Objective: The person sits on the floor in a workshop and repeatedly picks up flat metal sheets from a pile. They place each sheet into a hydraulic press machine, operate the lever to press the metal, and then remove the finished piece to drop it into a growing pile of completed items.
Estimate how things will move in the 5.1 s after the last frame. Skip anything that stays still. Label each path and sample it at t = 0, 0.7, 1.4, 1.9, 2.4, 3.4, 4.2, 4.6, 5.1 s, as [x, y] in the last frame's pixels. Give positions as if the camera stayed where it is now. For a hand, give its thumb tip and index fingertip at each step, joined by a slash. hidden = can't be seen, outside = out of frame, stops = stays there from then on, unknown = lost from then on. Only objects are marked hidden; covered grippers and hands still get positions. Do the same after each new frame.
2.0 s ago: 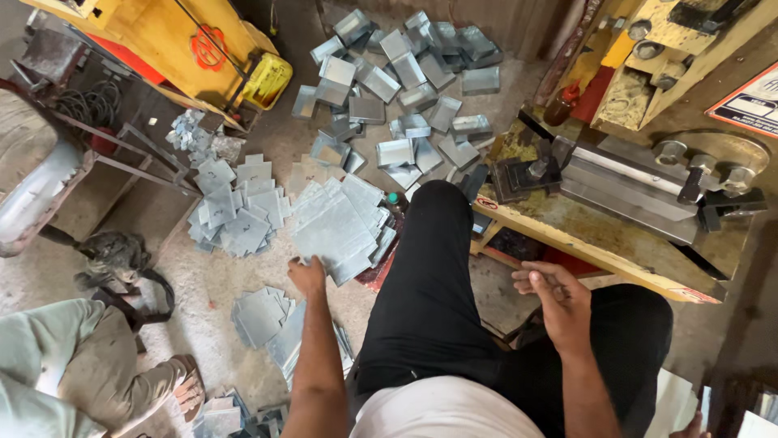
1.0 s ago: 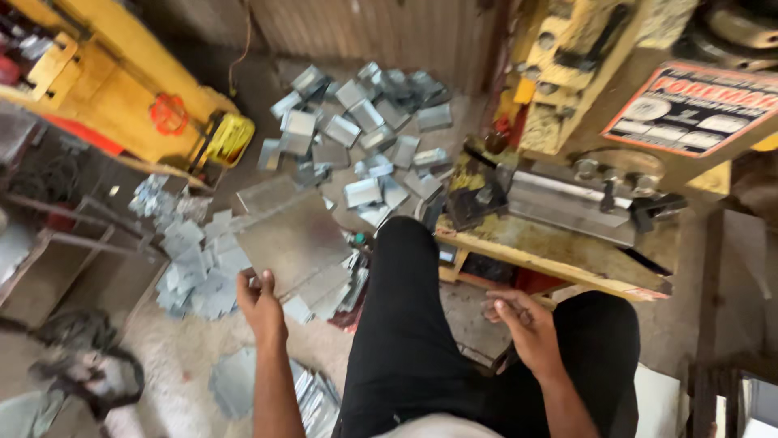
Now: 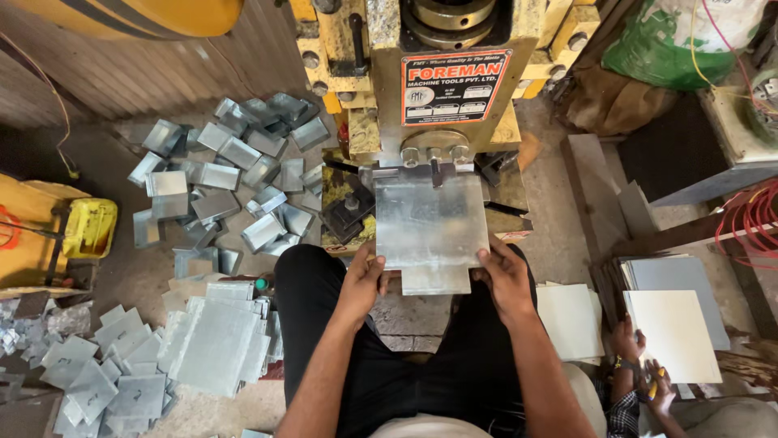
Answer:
notched galvanized metal sheet: [430, 224] [433, 219] [471, 217] [435, 220] [431, 215] [433, 208] [431, 205] [435, 196] [433, 238]
left hand: [384, 255]/[388, 241] [366, 240]/[390, 236] [397, 265]/[432, 247] [397, 242]/[401, 233] [391, 247]/[399, 236] [354, 234]/[383, 224] [398, 243]/[399, 233] [426, 270]/[428, 264] [421, 264]/[425, 277]
right hand: [479, 252]/[480, 232] [505, 229]/[485, 217] [516, 238]/[500, 231] [500, 248]/[505, 224] [486, 248]/[491, 220] [503, 201]/[482, 198] [445, 246]/[441, 242] [452, 246]/[450, 237] [512, 231]/[470, 230]

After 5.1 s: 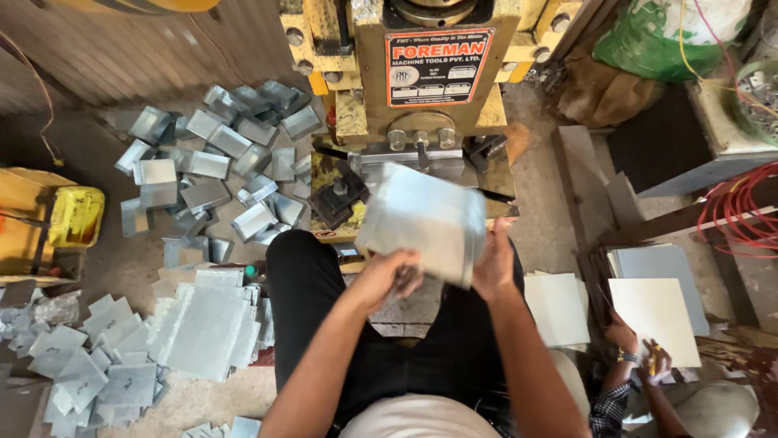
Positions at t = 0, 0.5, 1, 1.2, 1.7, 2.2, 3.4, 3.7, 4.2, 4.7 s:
notched galvanized metal sheet: [423, 224] [416, 184] [422, 179] [423, 180] [432, 174] [396, 243] hidden hidden hidden hidden
notched galvanized metal sheet: [209, 326] [209, 326] [209, 326] [209, 326] [209, 326] [209, 326] [206, 339] [192, 337] [351, 250] [429, 219]
left hand: [410, 250]/[414, 263] [395, 234]/[375, 201] [386, 218]/[373, 191] [386, 214]/[366, 194] [397, 216]/[378, 182] [359, 256]/[358, 252] [176, 363]/[153, 384] [171, 345]/[167, 352] [302, 255]/[309, 244] [388, 254]/[391, 250]
right hand: [501, 218]/[460, 217] [437, 232]/[480, 201] [442, 212]/[471, 185] [442, 211]/[472, 186] [455, 199]/[479, 169] [430, 270]/[452, 231] [371, 281]/[359, 282] [373, 282]/[365, 284] [418, 277]/[408, 255] [466, 248]/[468, 226]

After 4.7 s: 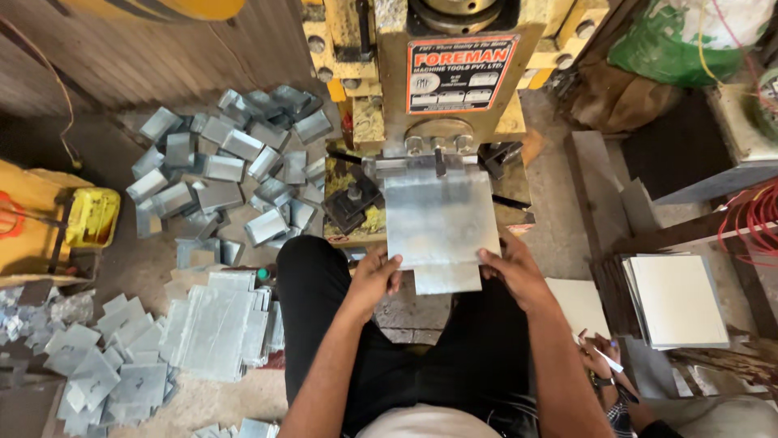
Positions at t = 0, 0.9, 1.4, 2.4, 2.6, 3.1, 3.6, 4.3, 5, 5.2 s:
notched galvanized metal sheet: [441, 221] [438, 210] [468, 213] [435, 219] [432, 212] [433, 208] [434, 198] [426, 199] [433, 179] [433, 192]
left hand: [401, 256]/[403, 252] [364, 230]/[390, 234] [389, 249]/[417, 234] [387, 253]/[391, 248] [384, 249]/[393, 239] [379, 240]/[391, 239] [374, 235]/[400, 221] [382, 230]/[380, 210] [416, 243]/[425, 245] [436, 211]/[442, 231]
right hand: [479, 250]/[480, 229] [523, 216]/[502, 201] [507, 235]/[494, 215] [484, 250]/[490, 222] [485, 233]/[486, 210] [507, 211]/[486, 206] [486, 199]/[488, 203] [436, 237]/[431, 233] [462, 237]/[446, 236] [498, 234]/[465, 237]

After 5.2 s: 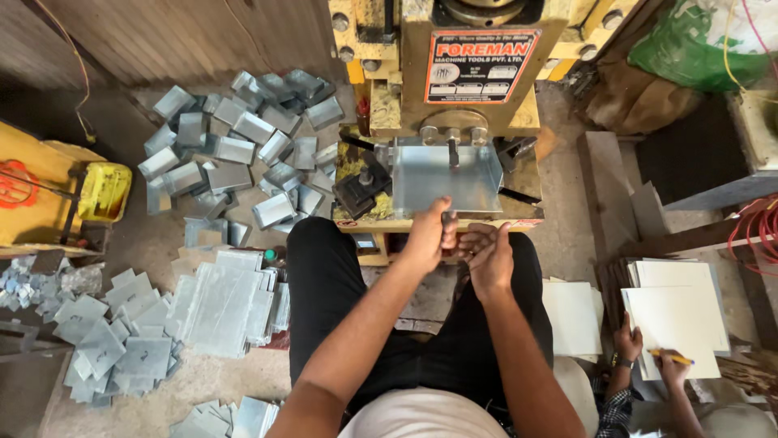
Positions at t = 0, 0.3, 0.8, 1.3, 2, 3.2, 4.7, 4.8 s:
notched galvanized metal sheet: [446, 180] [459, 240] [445, 180] [445, 175] [452, 186] [269, 175] stops
notched galvanized metal sheet: [226, 304] [226, 304] [226, 304] [226, 304] [226, 304] [215, 313] [184, 261] [216, 242]
left hand: [449, 200]/[453, 220] [426, 249]/[434, 259] [413, 219]/[402, 195] [402, 209]/[394, 187] [403, 222]/[395, 200] [276, 310]/[251, 288] [169, 313]/[146, 309] [194, 300]/[173, 281]
right hand: [508, 227]/[475, 228] [534, 219]/[491, 209] [458, 221]/[496, 190] [465, 207]/[496, 177] [492, 206]/[499, 188] [374, 296]/[366, 286] [404, 282]/[397, 275] [413, 282]/[406, 267]

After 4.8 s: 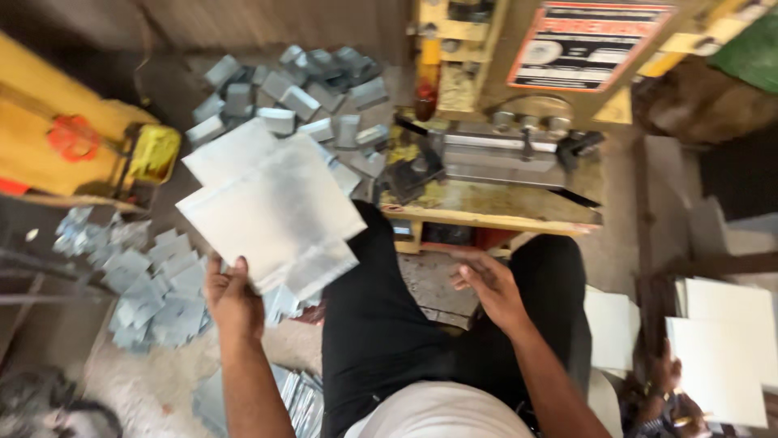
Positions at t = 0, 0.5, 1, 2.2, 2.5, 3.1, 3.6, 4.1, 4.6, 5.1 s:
notched galvanized metal sheet: [272, 209] [499, 206] [509, 191] [528, 202] [526, 233] [516, 230] [504, 212] [512, 189] [517, 183] [515, 176]
left hand: [245, 263]/[226, 243] [446, 228]/[449, 215] [446, 211]/[453, 207] [468, 247]/[505, 234] [481, 247]/[486, 210] [458, 210]/[463, 203] [446, 238]/[449, 234] [443, 221]/[448, 221] [437, 206]/[457, 209] [438, 197]/[468, 192]
right hand: [462, 271]/[455, 255] [536, 245]/[536, 227] [553, 225]/[560, 203] [516, 289]/[501, 265] [606, 248]/[595, 229] [574, 245]/[571, 227] [555, 236]/[547, 220] [559, 222]/[567, 197] [588, 201]/[565, 189] [565, 180]/[557, 178]

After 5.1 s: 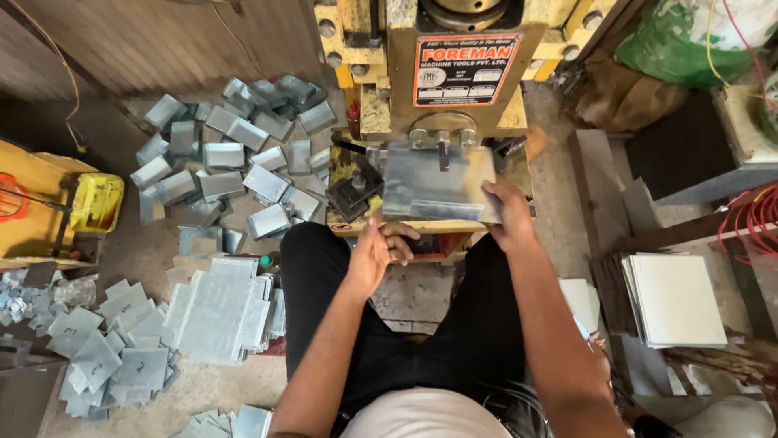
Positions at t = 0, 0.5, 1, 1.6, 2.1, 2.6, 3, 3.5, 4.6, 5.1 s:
notched galvanized metal sheet: [439, 186] [432, 188] [432, 190] [447, 206] [440, 187] [437, 175] [441, 179] [441, 223] hidden hidden
left hand: [368, 216]/[400, 206] [391, 226]/[392, 208] [410, 261]/[419, 256] [446, 230]/[450, 248] [415, 235]/[392, 200] [402, 212]/[388, 183] [405, 205]/[379, 186] [392, 242]/[391, 244] [273, 315]/[254, 294] [245, 334]/[204, 336]
right hand: [489, 182]/[484, 181] [440, 234]/[437, 227] [439, 228]/[439, 224] [520, 213]/[488, 211] [457, 222]/[492, 192] [455, 213]/[485, 179] [458, 208]/[496, 180] [497, 210]/[491, 205] [366, 301]/[356, 285] [369, 295]/[361, 284]

